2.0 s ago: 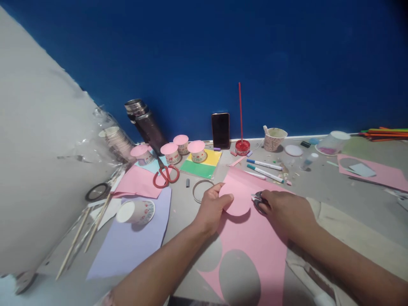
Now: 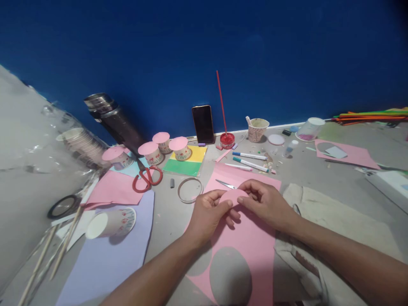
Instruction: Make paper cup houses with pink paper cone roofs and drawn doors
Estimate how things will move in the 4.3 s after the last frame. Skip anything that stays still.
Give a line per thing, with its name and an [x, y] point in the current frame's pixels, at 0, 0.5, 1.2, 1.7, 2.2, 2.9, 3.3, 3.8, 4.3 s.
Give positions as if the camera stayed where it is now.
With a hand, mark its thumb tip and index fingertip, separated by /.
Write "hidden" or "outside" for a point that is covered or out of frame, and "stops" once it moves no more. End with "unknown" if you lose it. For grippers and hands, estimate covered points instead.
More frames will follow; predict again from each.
pink paper circle: [233, 198] [234, 199] [234, 197] [234, 196] [236, 191] [234, 193] [232, 196] [231, 207] [231, 208]
left hand: [238, 201]/[237, 200] [238, 200]/[234, 204] [233, 197]/[230, 204] [238, 200]/[232, 205] [239, 202]/[230, 207] [234, 202]/[228, 209] [237, 201]/[231, 208] [244, 207]/[237, 209] [240, 207]/[235, 213]
right hand: [240, 197]/[239, 196] [239, 200]/[238, 198] [230, 208]/[238, 207] [232, 207]/[240, 209] [238, 196]/[243, 202] [233, 200]/[242, 208] [231, 206]/[239, 210] [237, 222]/[241, 224] [234, 223]/[239, 228]

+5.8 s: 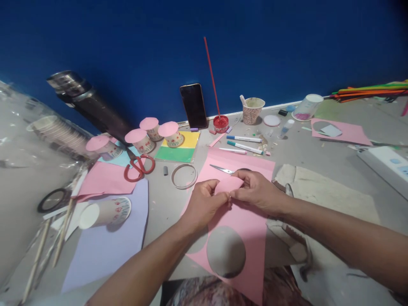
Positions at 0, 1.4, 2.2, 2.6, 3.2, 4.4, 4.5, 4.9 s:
pink paper circle: [228, 185] [224, 184] [203, 164] [196, 159] [196, 166] [200, 169] stops
black-handled scissors: [230, 172] [230, 172] [234, 175] [233, 167] [224, 188] [226, 190] stops
left hand: [233, 197]/[229, 200] [222, 180]/[220, 179] [200, 167]/[195, 177] [193, 165]/[190, 172] [196, 171]/[196, 169] [200, 174]/[198, 176] [200, 173]/[199, 174] [201, 171]/[204, 171]
right hand: [230, 199]/[229, 189] [243, 181]/[240, 188] [242, 179]/[245, 180] [238, 175]/[241, 182] [231, 207]/[236, 204] [231, 206]/[242, 206] stops

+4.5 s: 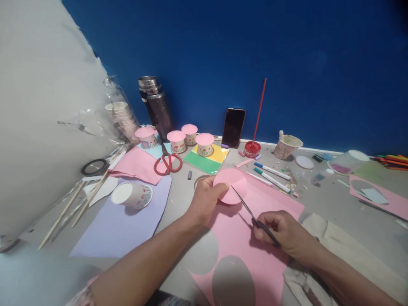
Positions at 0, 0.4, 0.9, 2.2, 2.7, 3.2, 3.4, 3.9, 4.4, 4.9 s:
pink paper circle: [230, 185] [230, 187] [231, 188] [230, 191] [229, 182] [238, 188] [237, 188] [249, 207] [253, 218] [254, 223]
black-handled scissors: [252, 217] [252, 217] [252, 217] [255, 220] [257, 216] [257, 207] [258, 209] [257, 207] stops
left hand: [230, 189]/[228, 190] [233, 188]/[233, 189] [233, 190]/[235, 187] [229, 192]/[232, 192] [227, 184]/[223, 183] [244, 194]/[240, 192] [246, 198]/[243, 191] [256, 209]/[251, 205] [256, 215]/[251, 208] [253, 214]/[244, 216]
right hand: [250, 235]/[261, 241] [250, 234]/[264, 241] [251, 235]/[264, 241] [251, 240]/[268, 244] [255, 232]/[272, 238] [269, 218]/[268, 215] [270, 223]/[271, 216] [254, 216]/[259, 219] [260, 216]/[272, 221] [259, 212]/[258, 214]

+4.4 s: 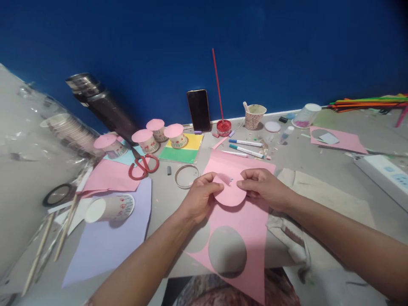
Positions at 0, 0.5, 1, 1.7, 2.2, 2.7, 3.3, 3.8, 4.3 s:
left hand: [230, 188]/[227, 183] [230, 188]/[223, 192] [231, 191]/[228, 191] [229, 188]/[224, 195] [230, 189]/[224, 195] [229, 190]/[223, 197] stops
right hand: [235, 187]/[247, 188] [235, 184]/[236, 186] [236, 184]/[234, 191] [233, 188]/[234, 191] [235, 189]/[235, 193] [236, 190]/[236, 195] stops

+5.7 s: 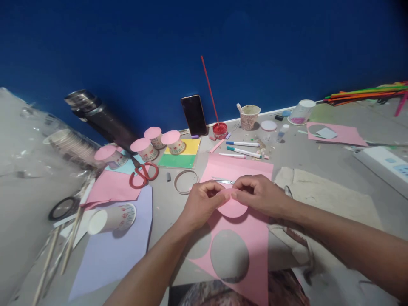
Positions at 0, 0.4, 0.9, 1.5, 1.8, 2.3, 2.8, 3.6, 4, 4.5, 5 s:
pink paper circle: [233, 203] [232, 199] [237, 206] [235, 201] [227, 193] [226, 192] [224, 191] [230, 195] [230, 196] [231, 197] [232, 199]
glue stick: [282, 133] [282, 133] [282, 133] [282, 133] [282, 133] [283, 132] [244, 158] [236, 179] [230, 183] stops
left hand: [232, 194]/[226, 200] [233, 197]/[227, 200] [240, 203]/[233, 210] [238, 199]/[230, 207] [231, 191]/[223, 200] [228, 191]/[220, 198] [226, 187]/[222, 194] [223, 189]/[223, 196] [223, 190]/[223, 196] [224, 192]/[226, 198] [225, 195]/[228, 199]
right hand: [234, 194]/[235, 199] [235, 190]/[234, 186] [233, 198]/[227, 183] [235, 186]/[233, 180] [279, 132]/[280, 137] [278, 137]/[283, 132] [247, 163]/[241, 157] [239, 180]/[236, 177] [240, 181]/[242, 185] [237, 179]/[238, 187] [239, 180]/[243, 186]

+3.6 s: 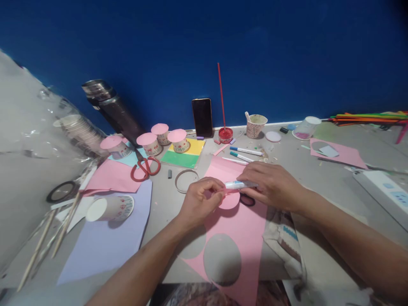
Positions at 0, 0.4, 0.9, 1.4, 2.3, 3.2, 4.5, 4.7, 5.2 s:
pink paper circle: [230, 199] [230, 200] [230, 201] [232, 203] [231, 209] [227, 189] [224, 194] [225, 194] [229, 194]
glue stick: [237, 184] [231, 187] [231, 187] [233, 187] [244, 187] [250, 192] [236, 183] stops
left hand: [224, 193]/[223, 199] [223, 193]/[223, 199] [224, 196]/[225, 201] [225, 198]/[227, 203] [232, 197]/[226, 203] [220, 178]/[223, 176] [229, 195]/[232, 178] [231, 197]/[231, 175] [235, 199]/[234, 178]
right hand: [240, 186]/[237, 182] [241, 187]/[242, 191] [239, 184]/[238, 192] [240, 185]/[243, 192] [226, 199]/[234, 200] [235, 181]/[234, 187] [234, 186]/[234, 180] stops

